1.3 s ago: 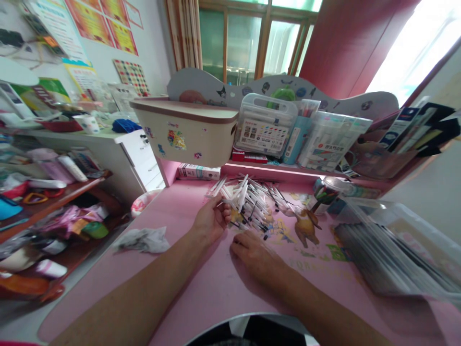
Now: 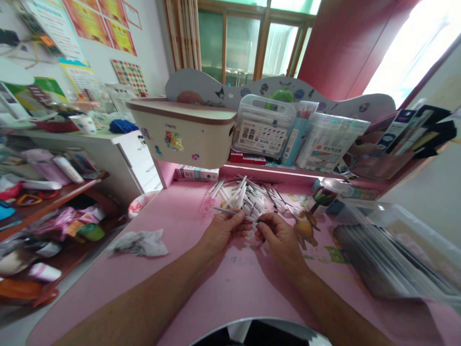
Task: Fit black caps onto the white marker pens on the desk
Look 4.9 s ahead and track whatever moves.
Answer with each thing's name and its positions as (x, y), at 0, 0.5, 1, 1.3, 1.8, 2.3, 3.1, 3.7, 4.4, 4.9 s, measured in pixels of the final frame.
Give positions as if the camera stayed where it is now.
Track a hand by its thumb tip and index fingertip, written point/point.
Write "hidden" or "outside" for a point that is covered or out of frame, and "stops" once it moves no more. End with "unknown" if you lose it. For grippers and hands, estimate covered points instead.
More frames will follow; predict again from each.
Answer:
white marker pen: (235, 214) (235, 214) (235, 215) (236, 214) (236, 215) (238, 216) (239, 217) (234, 209) (240, 215) (267, 215)
left hand: (246, 213)/(246, 215) (248, 215)/(246, 216) (250, 217)/(246, 217) (251, 218)/(246, 217) (253, 219)/(248, 219) (254, 222)/(253, 221) (256, 225)/(256, 222) (244, 211)/(244, 213) (241, 210)/(241, 214) (256, 228)/(257, 234)
right hand: (258, 223)/(258, 223) (256, 225)/(259, 224) (258, 222)/(259, 231) (257, 225)/(259, 228) (258, 222)/(260, 232) (261, 217)/(259, 234) (265, 219)/(266, 237) (272, 234)/(264, 236) (256, 227)/(255, 227) (276, 210)/(280, 206)

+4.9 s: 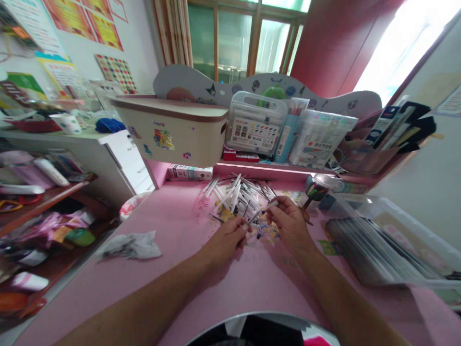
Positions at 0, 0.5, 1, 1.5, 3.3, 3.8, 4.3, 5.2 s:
white marker pen: (261, 212) (259, 220) (258, 221) (258, 217) hidden (390, 239) hidden hidden
right hand: (270, 206)/(274, 203) (264, 213)/(263, 214) (262, 212)/(261, 216) (264, 209)/(261, 212) unknown

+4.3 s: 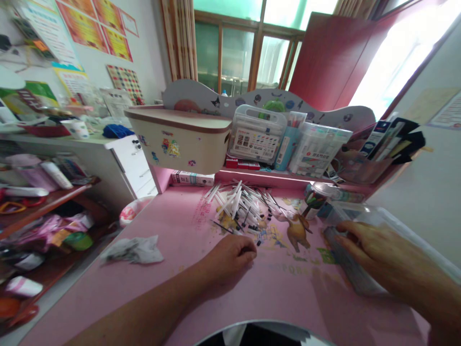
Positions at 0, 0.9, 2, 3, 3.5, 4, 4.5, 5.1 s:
white marker pen: hidden hidden (230, 213) (229, 206) (230, 206) (231, 213) (249, 227) (243, 228)
thin black pen refill: hidden hidden hidden (271, 207) (270, 209) (259, 214) hidden hidden
left hand: (252, 258)/(256, 266) (230, 218)/(237, 215) (227, 217)/(228, 218) (223, 206)/(219, 207) (223, 205)/(219, 206) (232, 212)/(228, 211) (243, 237)/(249, 235) (245, 230)/(242, 224)
right hand: (338, 239)/(337, 241) (261, 224)/(252, 220) (263, 221)/(257, 221) (292, 212)/(295, 210) (293, 213)/(295, 211) (288, 213)/(290, 212) (270, 216)/(271, 220) (261, 245)/(256, 243)

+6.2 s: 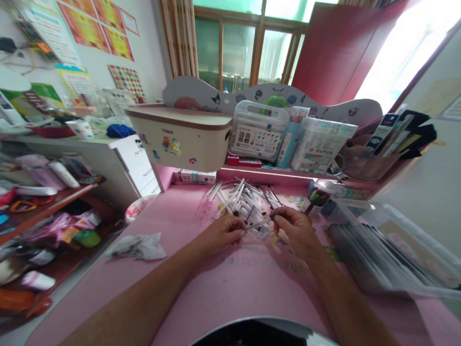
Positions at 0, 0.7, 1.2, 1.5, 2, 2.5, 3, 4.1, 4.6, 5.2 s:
white marker pen: (254, 226) (256, 226) (257, 228) (257, 231) (256, 231) (256, 231) (256, 231) (229, 215) (234, 214) (236, 215)
left hand: (246, 236)/(247, 237) (244, 236)/(247, 238) (246, 236)/(252, 242) (246, 241)/(248, 241) (245, 241)/(247, 242) (245, 242)/(246, 242) (245, 240)/(248, 239) (236, 213)/(231, 211) (233, 209)/(237, 211) (239, 210)/(238, 214)
right hand: (273, 217)/(270, 216) (271, 216)/(277, 231) (267, 226)/(267, 225) (268, 219)/(274, 238) (267, 226)/(269, 233) (265, 225)/(270, 236) (265, 226)/(268, 236) (255, 237)/(250, 236) (262, 220)/(267, 221) (257, 225)/(256, 229)

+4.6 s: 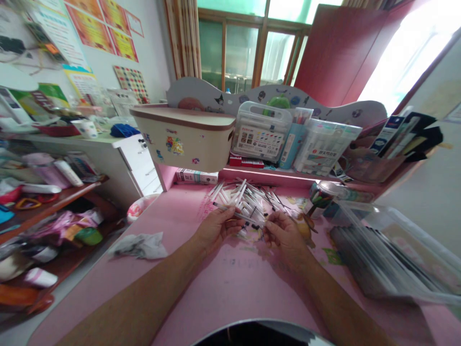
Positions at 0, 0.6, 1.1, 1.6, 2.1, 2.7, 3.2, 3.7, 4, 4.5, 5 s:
white marker pen: (236, 214) (238, 216) (239, 217) (240, 218) (246, 225) (389, 210) (403, 246) hidden hidden hidden hidden
left hand: (234, 209)/(238, 211) (241, 210)/(240, 214) (244, 211)/(242, 216) (247, 215)/(245, 219) (257, 231)/(254, 233) (254, 238)/(254, 226) (253, 238)/(255, 235) (240, 215)/(240, 214) (234, 211)/(234, 209) (234, 215)/(235, 212) (246, 221)/(244, 219)
right hand: (264, 221)/(269, 222) (259, 226)/(258, 230) (256, 232)/(256, 235) (256, 235)/(258, 239) (250, 235)/(249, 241) (397, 228)/(396, 228) (418, 252)/(410, 259) (361, 230)/(364, 237) (275, 241)/(268, 245) (265, 221)/(266, 225) (266, 226)/(267, 230)

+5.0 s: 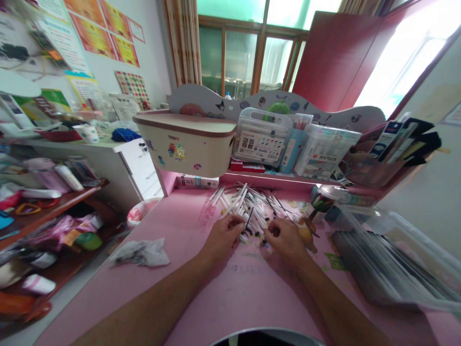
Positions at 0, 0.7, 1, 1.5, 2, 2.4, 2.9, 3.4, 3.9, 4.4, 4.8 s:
white marker pen: hidden hidden hidden (225, 220) (232, 221) (237, 221) (238, 221) (243, 222) (235, 217) stops
thin black pen refill: hidden hidden hidden hidden (250, 221) (275, 221) (267, 227) (261, 229) hidden hidden hidden
left hand: (248, 226)/(245, 225) (228, 209)/(229, 218) (219, 207)/(221, 215) (219, 210)/(225, 218) (225, 213)/(229, 216) (230, 215)/(235, 217) (232, 217)/(236, 218) (237, 218)/(242, 219) (229, 214)/(233, 215) (232, 215)/(236, 216) (234, 215)/(237, 216)
right hand: (268, 230)/(269, 235) (249, 233)/(242, 233) (245, 234)/(242, 233) (251, 236)/(249, 237) (259, 234)/(256, 230) (259, 225)/(262, 223) (265, 221)/(261, 222) (253, 235)/(252, 220) (261, 234)/(255, 233) (258, 234)/(254, 235) (263, 223)/(263, 221)

